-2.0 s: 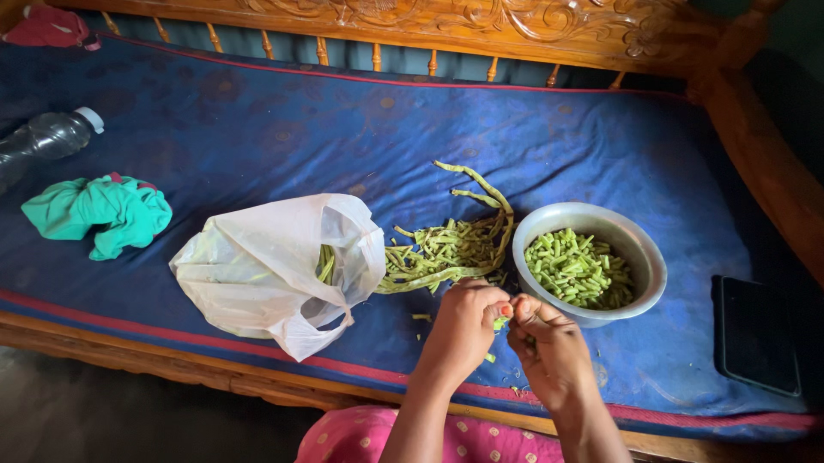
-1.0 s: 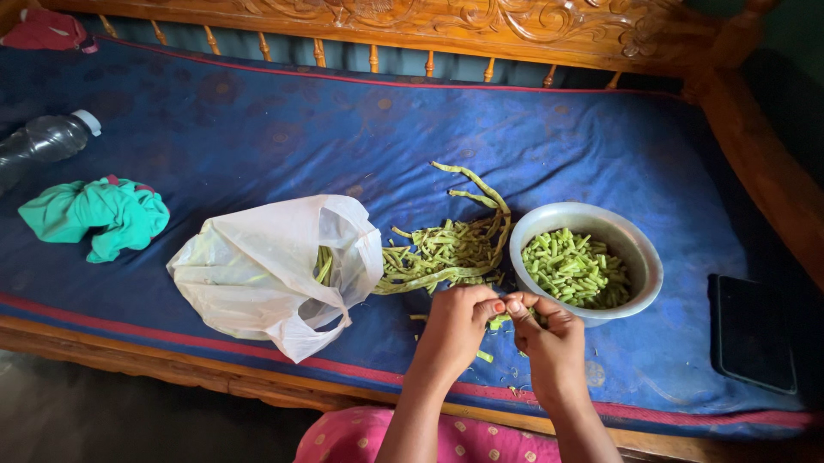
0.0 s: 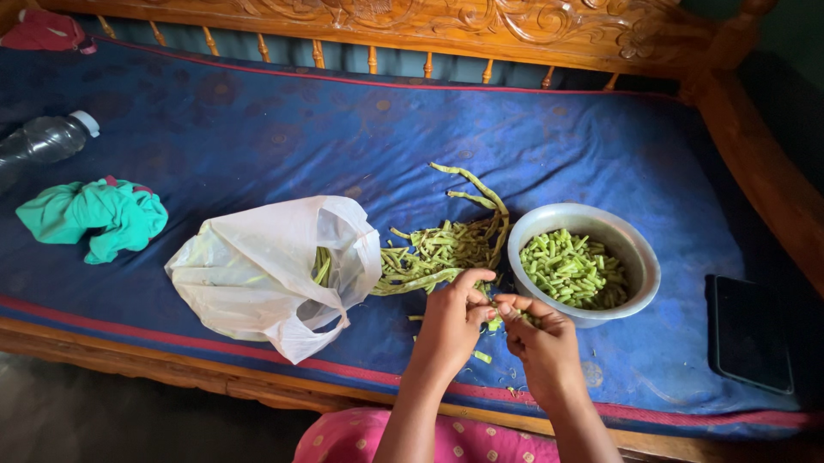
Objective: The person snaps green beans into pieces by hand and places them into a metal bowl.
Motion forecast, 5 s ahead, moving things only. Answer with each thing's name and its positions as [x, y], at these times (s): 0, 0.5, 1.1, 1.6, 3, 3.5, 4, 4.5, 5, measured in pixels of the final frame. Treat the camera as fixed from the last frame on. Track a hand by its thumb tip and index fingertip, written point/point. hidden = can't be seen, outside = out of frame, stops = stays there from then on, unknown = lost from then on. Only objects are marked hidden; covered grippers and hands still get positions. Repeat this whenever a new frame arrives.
handful of green bean pieces: [528, 322] [537, 319] [534, 320] [523, 331] [559, 326] [656, 295] hidden hidden hidden
left hand: [489, 306]/[492, 279] [498, 305]/[495, 303] [489, 311]/[492, 309] [489, 309]/[499, 310] [475, 321]/[484, 319] [339, 294]/[298, 287] [245, 312]/[244, 315] [226, 317]/[217, 324] [187, 321]/[187, 322]
right hand: [505, 307]/[497, 302] [511, 303]/[505, 296] [502, 309]/[502, 307] [513, 308]/[504, 307] [561, 296]/[553, 294] [689, 265]/[665, 272] [608, 260]/[591, 232] [391, 272]/[356, 260] [334, 277]/[330, 276]

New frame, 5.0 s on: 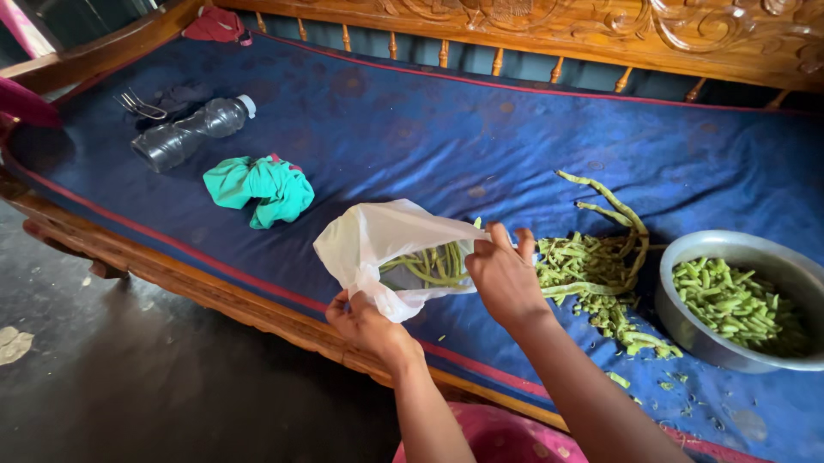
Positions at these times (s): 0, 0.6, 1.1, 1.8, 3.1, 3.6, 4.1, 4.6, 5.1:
long green bean: hidden [566, 300] [627, 336] [724, 321] [642, 348] [667, 306] [583, 327] [586, 358] [710, 310]
left hand: [353, 291]/[349, 291] [503, 248]/[492, 227] [720, 340]/[723, 334] [722, 323]/[741, 312] [712, 310]/[719, 306] [671, 281]/[676, 270] [683, 301]/[680, 262] [683, 319]/[693, 269] [686, 317]/[707, 301]
right hand: [487, 273]/[480, 271] [669, 319]/[673, 308] [718, 357]/[734, 334] [730, 334]/[739, 325] [729, 335]/[710, 325] [703, 330]/[699, 317] [717, 323]/[720, 302] [717, 332]/[712, 301] [750, 336]/[739, 304]

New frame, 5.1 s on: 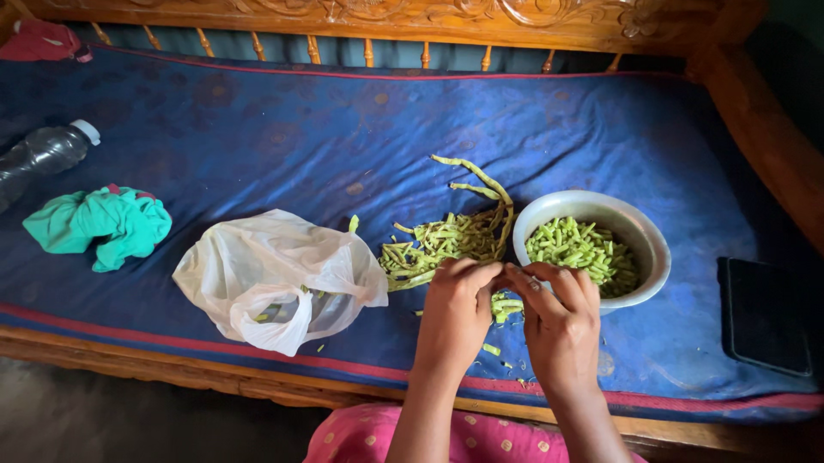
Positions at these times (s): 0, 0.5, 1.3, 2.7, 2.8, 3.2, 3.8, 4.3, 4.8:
long green bean: [497, 274] [448, 340] [426, 325] [415, 309] [411, 316] [411, 314] [415, 323] [434, 332] [431, 330]
left hand: [484, 283]/[497, 266] [517, 279]/[517, 269] [500, 273]/[503, 272] [468, 259]/[479, 252] [464, 265]/[480, 249] [479, 280]/[484, 271] [480, 286]/[492, 275] [496, 280]/[501, 270] [490, 277]/[493, 266]
right hand: [527, 291]/[510, 266] [531, 283]/[531, 271] [530, 280]/[520, 263] [523, 313]/[511, 283] [520, 308]/[514, 284] [513, 300]/[523, 257] [519, 293]/[507, 274] [529, 278]/[519, 274] [510, 284]/[503, 280]

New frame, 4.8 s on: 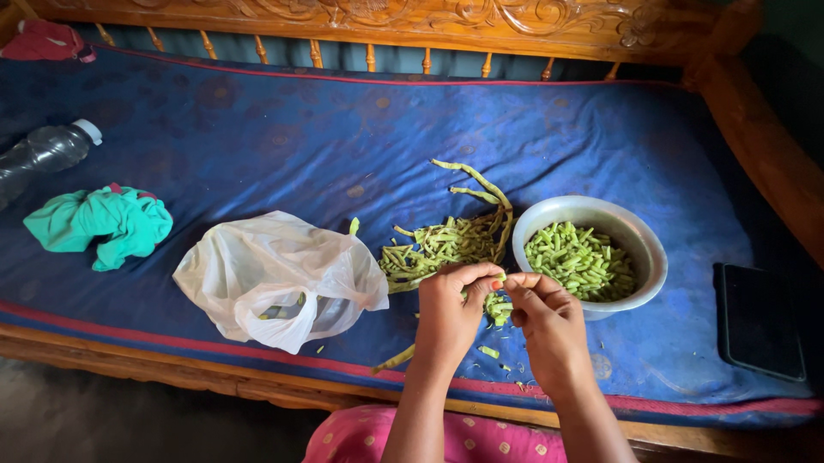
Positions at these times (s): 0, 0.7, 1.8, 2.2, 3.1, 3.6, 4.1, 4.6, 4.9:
long green bean: [435, 331] [434, 324] [445, 331] [430, 332] [425, 310] [428, 318] [492, 289] [456, 325] [457, 325]
left hand: [495, 278]/[498, 267] [486, 275]/[494, 257] [501, 281]/[502, 247] [494, 280]/[494, 246] [453, 252]/[448, 232] [469, 267]/[463, 241] [502, 290]/[488, 248] [502, 291]/[503, 287] [495, 293]/[500, 285]
right hand: [515, 285]/[508, 281] [505, 302]/[517, 265] [525, 282]/[515, 274] [546, 285]/[530, 270] [508, 293]/[507, 293] [521, 299]/[526, 286] [509, 299]/[504, 266] [530, 296]/[514, 274] [528, 297]/[512, 276]

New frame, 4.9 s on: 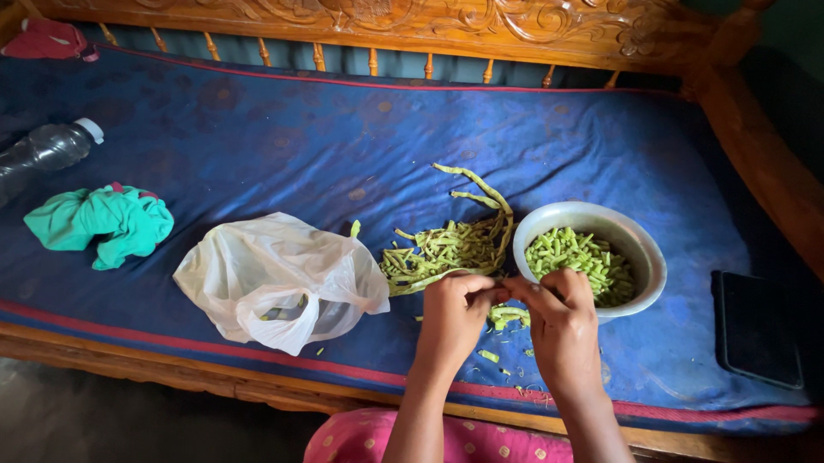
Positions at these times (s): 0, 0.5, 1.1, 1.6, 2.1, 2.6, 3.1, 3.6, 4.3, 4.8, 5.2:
long green bean: [457, 324] [498, 293] [490, 295] [489, 293] [451, 317] [493, 287] [493, 289] [462, 325] [456, 321] [458, 324] [472, 291]
left hand: [495, 293]/[500, 286] [510, 289]/[509, 278] [504, 284]/[504, 280] [496, 274]/[500, 279] [488, 278]/[497, 273] [493, 287]/[495, 275] [497, 290]/[501, 285] [512, 288]/[511, 287] [498, 277]/[502, 282] [500, 281]/[502, 284] [473, 269]/[485, 276]
right hand: [527, 297]/[512, 276] [525, 286]/[518, 279] [537, 292]/[521, 273] [515, 291]/[512, 296] [527, 303]/[525, 270] [507, 302]/[516, 271] [524, 299]/[510, 278] [522, 294]/[521, 281] [521, 290]/[514, 281] [516, 300]/[515, 296] [507, 321]/[506, 313]

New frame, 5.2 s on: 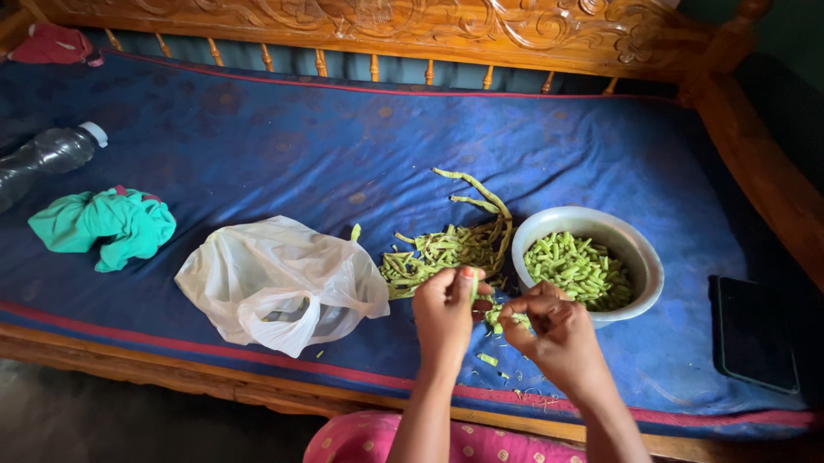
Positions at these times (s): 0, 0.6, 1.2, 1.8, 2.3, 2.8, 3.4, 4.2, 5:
long green bean: [472, 291] [477, 283] [494, 292] [503, 299] [503, 296] [498, 295] [460, 317] [487, 298] [470, 310]
left hand: [473, 269]/[485, 276] [478, 285]/[481, 267] [500, 300]/[502, 273] [507, 298]/[509, 270] [506, 292]/[509, 267] [506, 295]/[506, 266] [499, 293]/[504, 282] [491, 287]/[496, 262] [502, 294]/[506, 282]
right hand: [507, 321]/[506, 313] [523, 304]/[523, 281] [519, 300]/[512, 286] [526, 291]/[517, 291] [548, 286]/[532, 283] [509, 296]/[502, 287] [517, 295]/[513, 288] [506, 293]/[498, 281] [517, 289]/[510, 287]

